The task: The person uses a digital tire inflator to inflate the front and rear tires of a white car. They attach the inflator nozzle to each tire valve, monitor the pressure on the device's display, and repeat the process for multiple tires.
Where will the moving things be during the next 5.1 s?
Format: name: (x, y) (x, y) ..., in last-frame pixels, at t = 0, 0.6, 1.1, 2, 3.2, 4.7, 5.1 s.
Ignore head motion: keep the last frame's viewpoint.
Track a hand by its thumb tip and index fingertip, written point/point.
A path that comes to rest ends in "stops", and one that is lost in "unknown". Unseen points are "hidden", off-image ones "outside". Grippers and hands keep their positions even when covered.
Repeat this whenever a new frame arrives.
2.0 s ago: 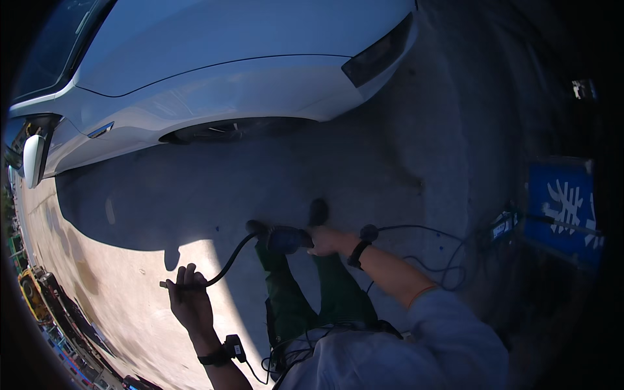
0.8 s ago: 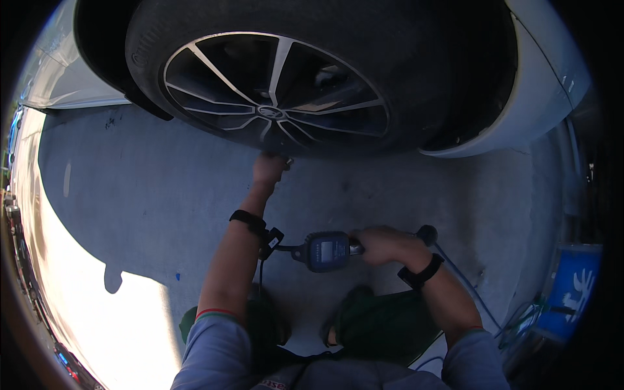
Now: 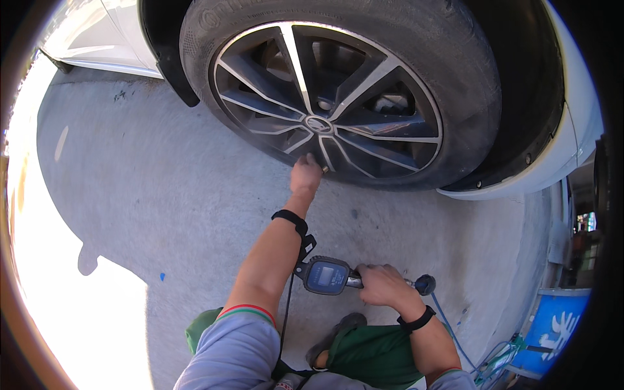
digital tire inflator with hose and nozzle: (327, 276) (323, 270) (326, 268) (319, 267) (315, 265) (321, 265) (323, 264)

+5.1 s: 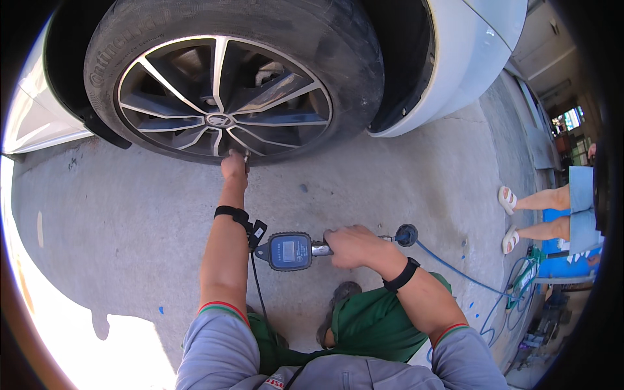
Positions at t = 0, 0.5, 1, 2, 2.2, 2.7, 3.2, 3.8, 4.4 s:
left hand: (231, 147)/(243, 159) (221, 160)/(226, 163) (186, 178)/(190, 172) (228, 160)/(229, 173) (228, 156)/(230, 172) (229, 150)/(234, 166) (228, 150)/(236, 162) stops
right hand: (341, 254)/(336, 246) (334, 259)/(336, 250) (318, 267)/(324, 256) (330, 272)/(338, 261) (324, 265)/(334, 254) (326, 260)/(331, 244) (328, 258)/(334, 241) unknown

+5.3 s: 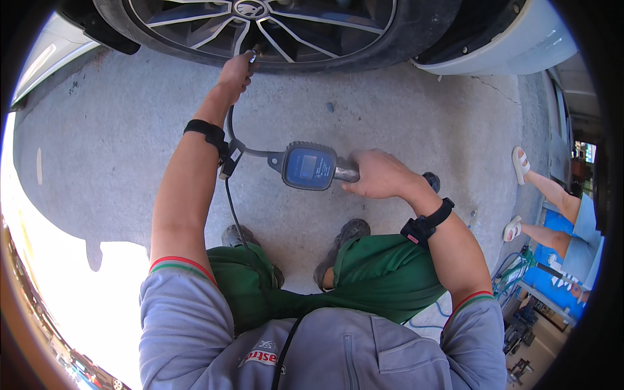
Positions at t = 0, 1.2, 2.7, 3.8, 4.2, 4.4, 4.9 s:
digital tire inflator with hose and nozzle: (309, 166) (308, 177) stops
left hand: (251, 52)/(258, 68) (253, 57)/(257, 72) (257, 62)/(261, 76) (251, 67)/(256, 74) (254, 74)/(255, 77) (255, 71)/(257, 74) (258, 62)/(259, 71)

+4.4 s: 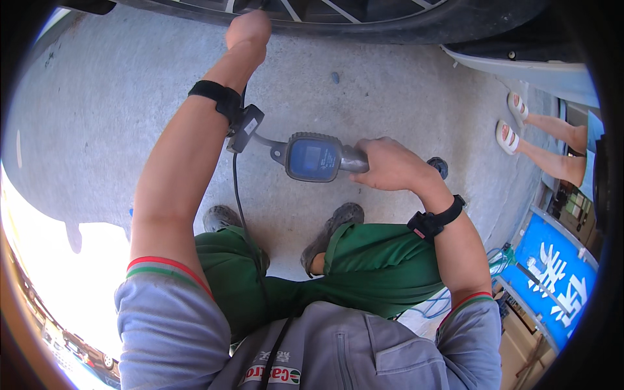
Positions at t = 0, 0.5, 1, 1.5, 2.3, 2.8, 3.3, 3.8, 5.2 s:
digital tire inflator with hose and nozzle: (313, 158) (312, 159) (297, 163) (301, 170) (298, 149) (292, 164) (293, 166) (297, 168) (299, 166)
left hand: (253, 28)/(254, 31) (257, 18)/(257, 29) (255, 17)/(257, 32) (243, 32)/(248, 45) (208, 19)/(217, 32) (244, 23)/(248, 40) (252, 19)/(255, 37) (256, 17)/(259, 36) (255, 16)/(256, 31)
right hand: (357, 178)/(365, 161) (355, 176)/(364, 164) (355, 179)/(356, 174) (357, 180)/(356, 170) (346, 194)/(359, 184) (348, 190)/(355, 172) (359, 187)/(357, 172) (357, 189)/(357, 171) (357, 184)/(357, 166)

